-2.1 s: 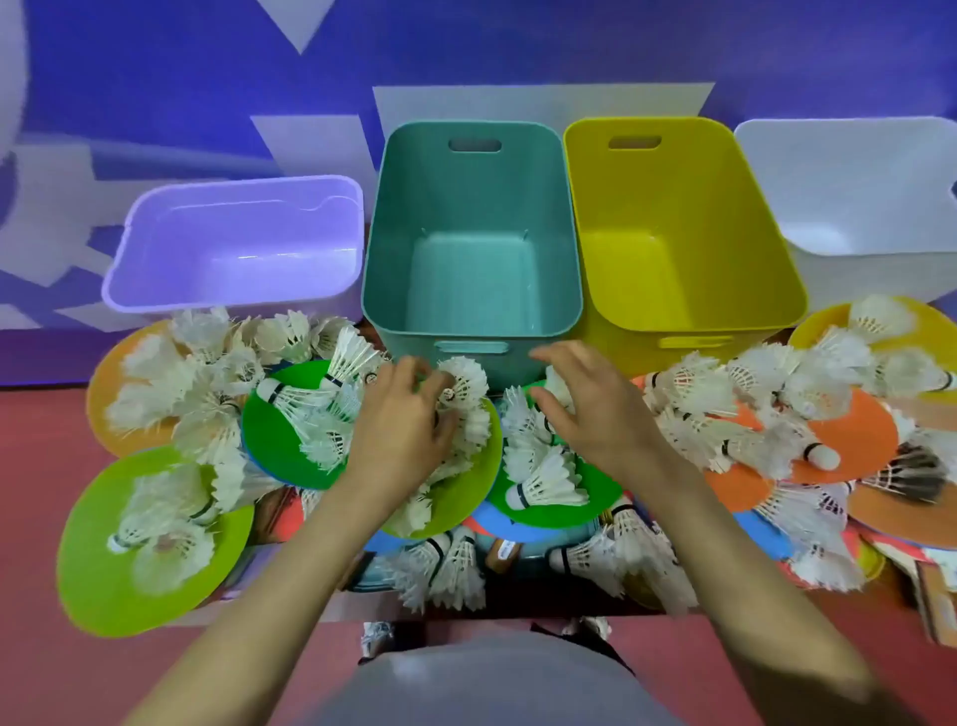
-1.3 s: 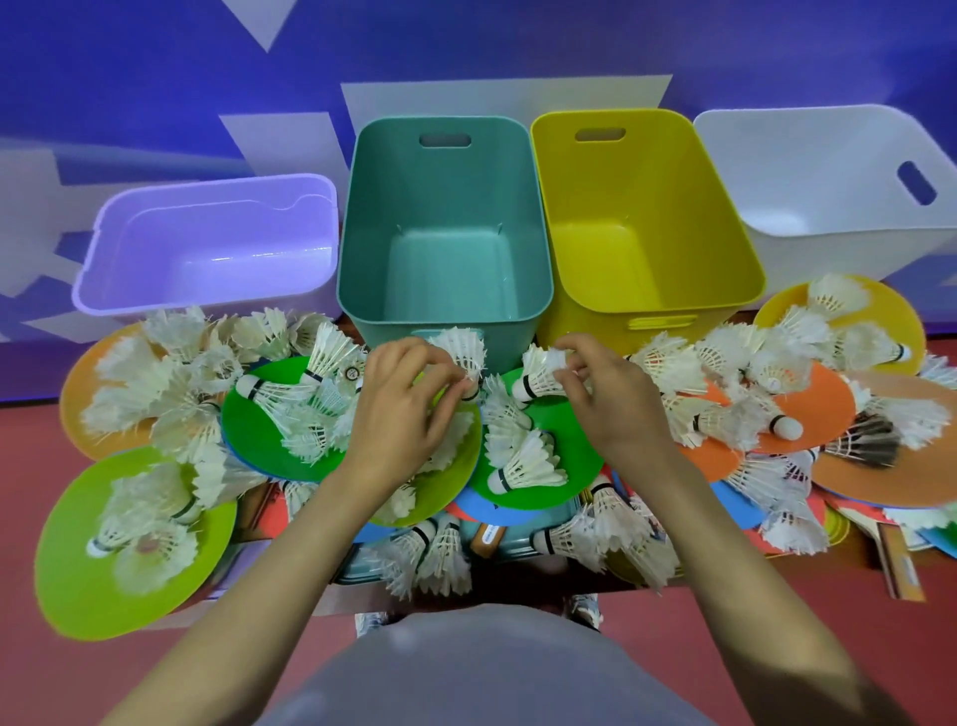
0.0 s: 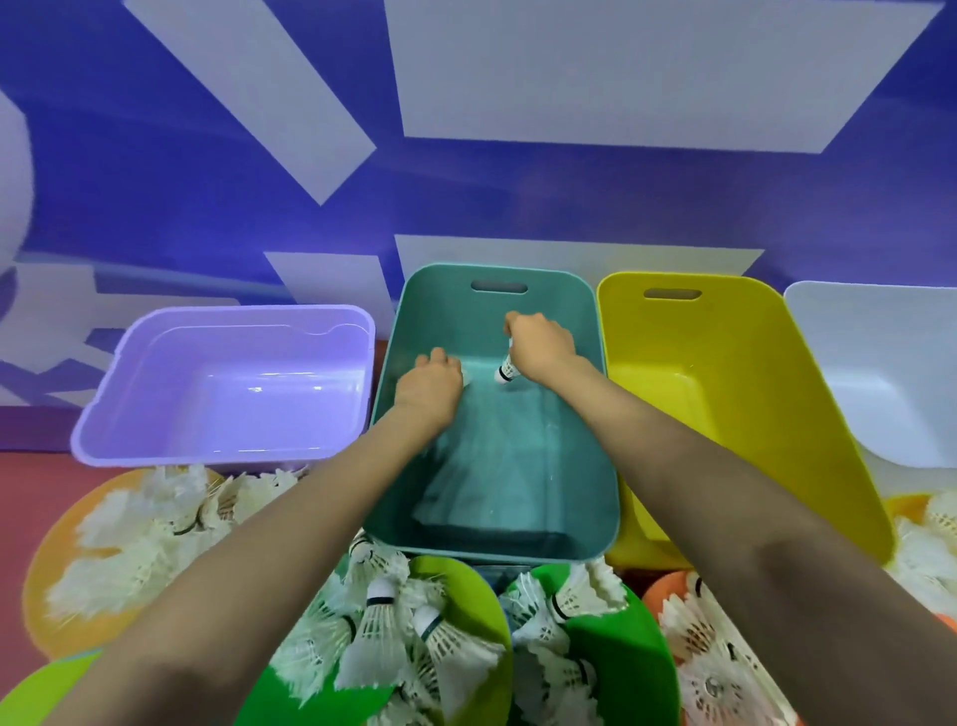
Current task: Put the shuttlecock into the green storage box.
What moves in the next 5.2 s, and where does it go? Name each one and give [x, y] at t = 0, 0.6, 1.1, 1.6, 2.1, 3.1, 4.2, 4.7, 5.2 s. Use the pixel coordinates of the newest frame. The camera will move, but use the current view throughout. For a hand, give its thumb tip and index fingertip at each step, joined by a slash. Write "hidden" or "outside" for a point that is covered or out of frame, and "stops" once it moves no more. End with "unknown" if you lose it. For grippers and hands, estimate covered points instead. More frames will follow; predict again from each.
white shuttlecock: [508, 367] [531, 400] stops
white shuttlecock: [453, 653] [453, 653] [478, 650] [497, 663] [477, 470] stops
white shuttlecock: outside outside outside [585, 693] [573, 476] [484, 376] [486, 366] stops
white shuttlecock: [375, 638] [375, 638] [375, 638] [375, 638] [375, 638] [375, 638] [375, 638] [383, 630] [399, 659]
white shuttlecock: hidden hidden hidden hidden [544, 680] [544, 680] [544, 680] [571, 662] [583, 643]
left hand: [436, 392]/[445, 362] [467, 538]/[470, 510] [476, 686]/[460, 645] [465, 661]/[461, 653] [448, 450]/[450, 439] [436, 421]/[440, 413] [429, 707]/[423, 662] [392, 693]/[390, 624] [363, 628]/[367, 608]
right hand: [529, 342]/[516, 326] [545, 482]/[546, 413] outside/[570, 668] outside/[583, 667] [612, 509]/[596, 449] [501, 368]/[476, 336] [534, 675]/[542, 634] [620, 666]/[589, 618] [607, 635]/[595, 617]

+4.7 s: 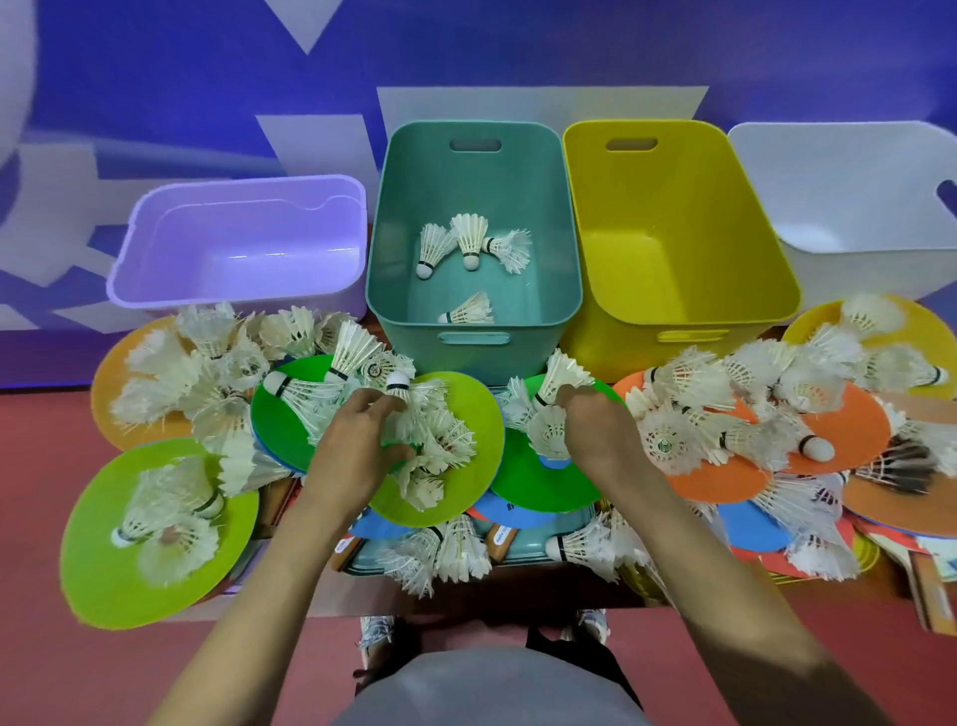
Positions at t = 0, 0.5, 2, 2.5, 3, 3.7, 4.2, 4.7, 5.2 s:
white shuttlecock: [398, 401] [413, 376] [447, 287] stops
white shuttlecock: [550, 431] [555, 377] [482, 251] [475, 269] stops
white shuttlecock: [519, 406] [519, 406] [519, 406] [519, 406] [519, 406] [551, 395] [521, 281] [468, 256] [439, 300]
white shuttlecock: [561, 376] [561, 376] [561, 376] [561, 376] [561, 376] [571, 379] [606, 307] [521, 234] [520, 269]
left hand: [408, 449]/[402, 404] [383, 355]/[385, 348] [424, 281]/[426, 283] [463, 256]/[464, 230] [523, 404]/[520, 390] [529, 404]/[538, 400] [501, 301]/[517, 297] [431, 256]/[447, 258] [438, 322]/[439, 319]
right hand: [588, 416]/[563, 394] [572, 359]/[562, 351] [498, 214]/[491, 221] [480, 221]/[480, 200] [576, 351]/[573, 327] [592, 386]/[578, 363] [635, 318]/[624, 282] [537, 223]/[523, 201] [518, 237]/[502, 237]

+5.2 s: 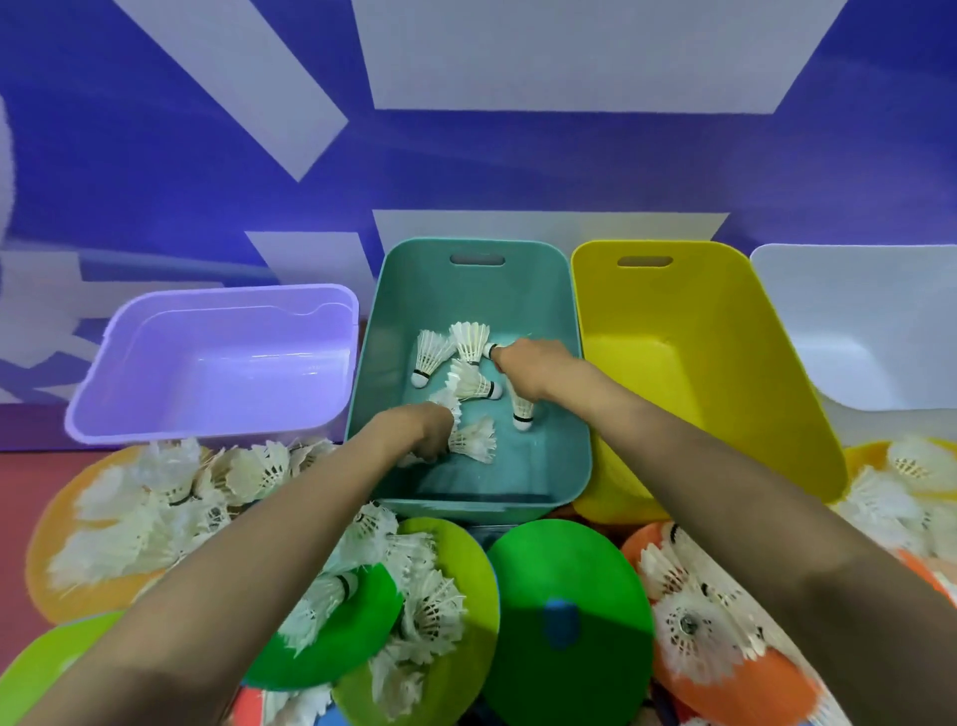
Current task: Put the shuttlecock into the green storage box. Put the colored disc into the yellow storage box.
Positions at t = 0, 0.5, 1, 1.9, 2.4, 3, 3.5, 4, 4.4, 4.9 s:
white shuttlecock: [431, 434] [436, 462] hidden hidden hidden hidden hidden hidden hidden hidden
green disc cone: [564, 621] [564, 621] [564, 621] [580, 624] [614, 540] [680, 313] [693, 297] [641, 346] [639, 353] [642, 355]
red disc cone: hidden hidden hidden hidden [627, 569] [573, 455] [674, 430] [631, 441] [640, 439] [633, 434]
left hand: [429, 458]/[431, 448] [460, 427]/[470, 391] [546, 506]/[553, 480] [543, 591]/[551, 526] [542, 511]/[539, 503] [480, 414]/[490, 397] [607, 360]/[605, 357] [615, 376]/[614, 374] [621, 390]/[623, 372] [745, 513]/[761, 475]
right hand: [521, 365]/[503, 360] [513, 370]/[492, 350] [621, 503]/[612, 466] [629, 585]/[634, 593] [709, 507]/[706, 471] [835, 339]/[826, 300] [809, 261]/[784, 241] [702, 294]/[684, 290] [702, 306]/[684, 281] [800, 493]/[792, 457]

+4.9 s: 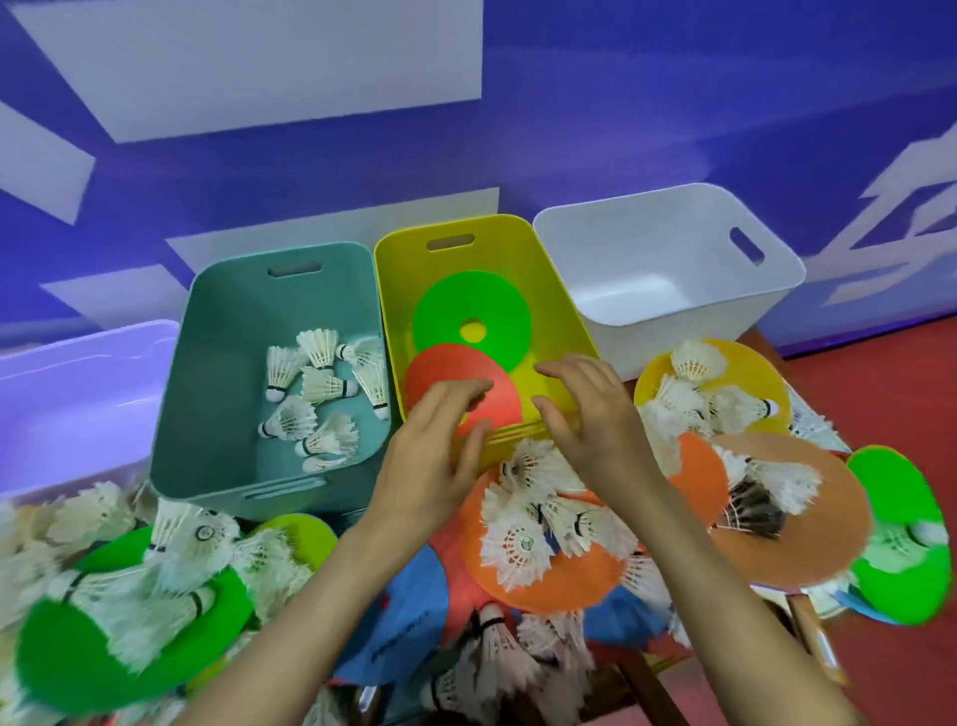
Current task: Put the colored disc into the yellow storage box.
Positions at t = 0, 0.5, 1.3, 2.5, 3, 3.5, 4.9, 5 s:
white shuttlecock: [516, 548] [516, 548] [489, 540] [262, 418] [271, 426] hidden hidden hidden
white shuttlecock: [538, 470] [545, 479] [556, 495] [303, 357] [346, 429] [305, 463] hidden hidden
white shuttlecock: [456, 689] [456, 689] [456, 689] [456, 689] [456, 689] [456, 689] [396, 620] [366, 578]
white shuttlecock: [504, 653] [504, 653] [504, 653] [504, 653] [504, 653] [504, 653] [464, 601] [438, 547]
left hand: [485, 419]/[491, 385] [499, 517]/[494, 481] [482, 508]/[473, 515] [219, 406]/[244, 394] [244, 425]/[268, 425] [375, 568]/[375, 525] [404, 667]/[390, 577] [379, 622]/[350, 540]
right hand: [538, 394]/[537, 369] [558, 497]/[549, 462] [553, 499]/[550, 493] [321, 342]/[320, 342] [360, 391]/[345, 394] [429, 494]/[425, 442] [491, 577]/[482, 575] [471, 524]/[462, 521]

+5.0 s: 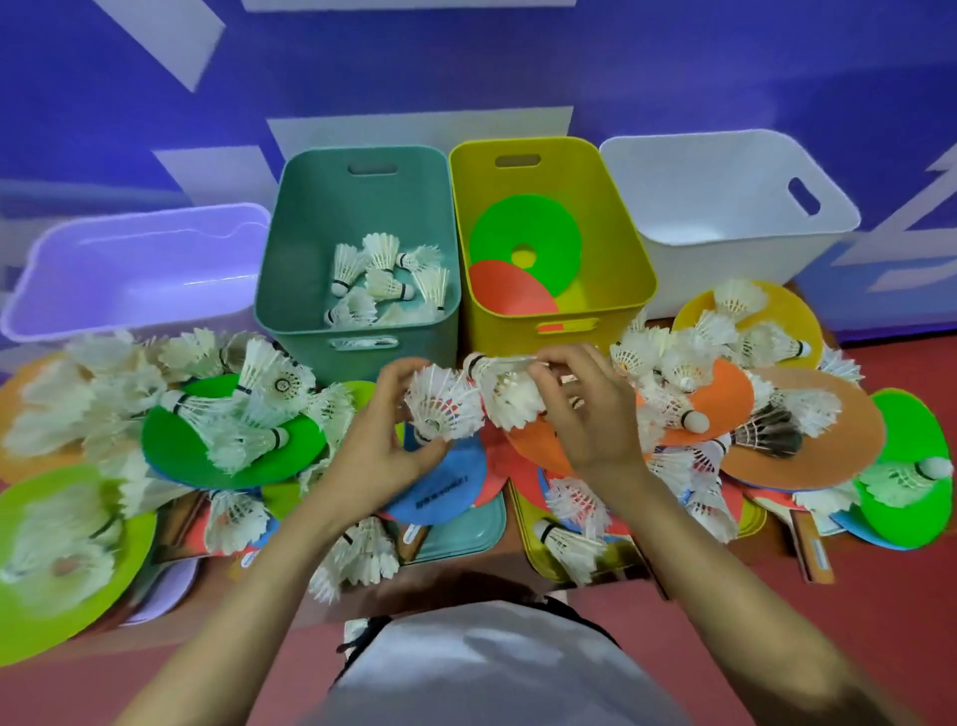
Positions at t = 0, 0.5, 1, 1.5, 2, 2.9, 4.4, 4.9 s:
white shuttlecock: [443, 403] [317, 247] [358, 280] hidden hidden hidden hidden hidden
white shuttlecock: [504, 389] [404, 249] [411, 315] hidden hidden hidden hidden hidden
white shuttlecock: [527, 389] [527, 389] [527, 389] [527, 389] [527, 389] [530, 384] [339, 253] [354, 255]
white shuttlecock: [583, 375] [583, 375] [583, 375] [583, 375] [583, 375] [587, 387] [414, 267] [395, 271]
left hand: [448, 442]/[433, 369] [334, 266]/[290, 206] [343, 292]/[344, 263] [381, 268]/[367, 232] [536, 382]/[545, 356] [521, 399]/[525, 385] [327, 263]/[332, 254] [329, 231]/[338, 220]
right hand: [538, 366]/[530, 363] [419, 220]/[418, 219] [430, 298]/[418, 305] [416, 255]/[405, 232] [599, 337]/[599, 314] [600, 382]/[599, 377] [413, 237]/[414, 243] [401, 254]/[399, 241]

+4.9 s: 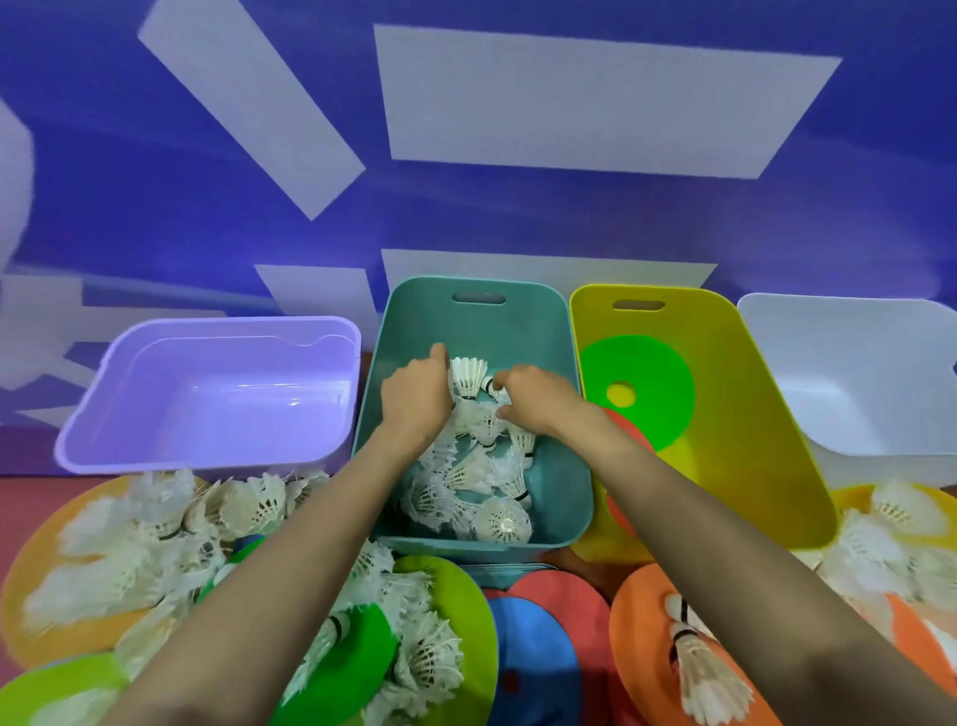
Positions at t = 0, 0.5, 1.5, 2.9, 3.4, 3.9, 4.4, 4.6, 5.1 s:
white shuttlecock: [444, 392] [435, 369] [435, 369] hidden hidden hidden hidden hidden hidden
white shuttlecock: [709, 681] [709, 681] [678, 670] [470, 365] [480, 377] [482, 385] stops
white shuttlecock: [685, 611] [685, 611] [721, 614] [502, 342] [513, 356] [517, 368] stops
left hand: [427, 375]/[436, 358] [475, 414]/[472, 375] [678, 655]/[671, 624] [442, 371]/[448, 356] [458, 398]/[465, 388] [538, 493]/[537, 455] [412, 697]/[414, 659] [383, 705]/[379, 656] [392, 693]/[376, 687]
right hand: [502, 405]/[497, 383] [532, 424]/[525, 396] [747, 638]/[749, 603] [529, 344]/[515, 341] [529, 365]/[516, 356] [605, 473]/[596, 430] [497, 688]/[485, 631] [447, 689]/[442, 616] [420, 670]/[432, 657]

